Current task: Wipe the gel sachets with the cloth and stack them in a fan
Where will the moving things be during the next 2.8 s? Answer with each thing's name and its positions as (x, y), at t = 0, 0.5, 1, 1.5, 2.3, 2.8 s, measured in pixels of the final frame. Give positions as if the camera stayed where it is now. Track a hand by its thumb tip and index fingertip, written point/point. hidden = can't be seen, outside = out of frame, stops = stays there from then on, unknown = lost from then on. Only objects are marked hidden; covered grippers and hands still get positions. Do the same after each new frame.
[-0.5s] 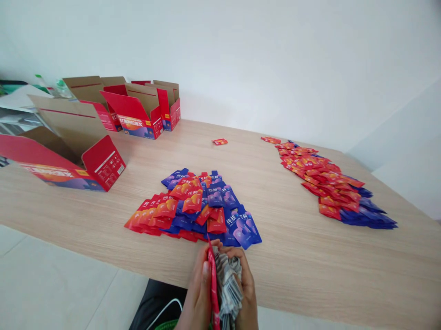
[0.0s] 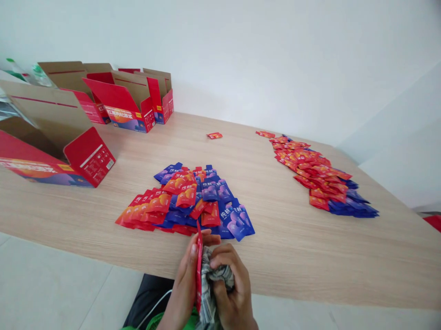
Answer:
grey striped cloth: (212, 286) (237, 293) (221, 273) (218, 280) (224, 312) (243, 309)
red gel sachet: (199, 268) (202, 248) (210, 242) (207, 248) (202, 257) (221, 245)
left hand: (194, 243)/(208, 237) (191, 236)/(185, 228) (211, 249)/(209, 240) unknown
right hand: (215, 274)/(210, 272) (241, 276)/(233, 282) (226, 267)/(214, 259) (223, 273)/(213, 271) (218, 295)/(217, 302) (239, 263)/(238, 284)

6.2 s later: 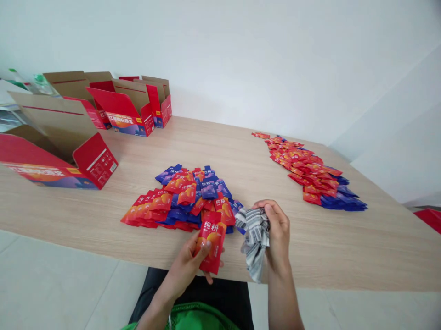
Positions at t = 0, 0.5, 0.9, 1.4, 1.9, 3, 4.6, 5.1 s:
grey striped cloth: (254, 237) (217, 238) (217, 245) (214, 257) (215, 253) (218, 261) (226, 252) (219, 269)
red gel sachet: (210, 242) (207, 222) (214, 221) (211, 223) (209, 221) hidden (216, 241) (207, 238)
left hand: (213, 239)/(218, 237) (201, 232)/(203, 224) (205, 229)/(211, 222) (201, 234)/(204, 223) (199, 231)/(199, 221) unknown
right hand: (264, 203)/(256, 210) (218, 232)/(219, 217) (217, 238)/(212, 228) (216, 242)/(210, 233) (215, 237)/(208, 230) (216, 245)/(207, 241) (226, 239)/(220, 233) (219, 253)/(212, 246)

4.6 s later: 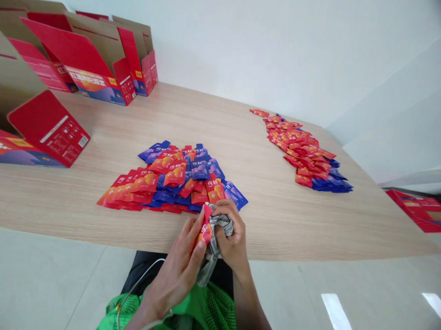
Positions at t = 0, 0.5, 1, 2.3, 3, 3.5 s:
grey striped cloth: (216, 238) (208, 256) (224, 276) (214, 229) (231, 252) (247, 237)
red gel sachet: (205, 227) (196, 224) (185, 216) (191, 187) stops
left hand: (199, 242)/(200, 215) (193, 237)/(190, 211) (186, 218)/(175, 198) (189, 220)/(187, 201) (195, 230)/(206, 222) (206, 237)/(217, 236)
right hand: (216, 225)/(210, 219) (208, 239)/(200, 234) (215, 252)/(206, 254) (199, 189)/(208, 206) (209, 208)/(214, 226) (247, 208)/(251, 215)

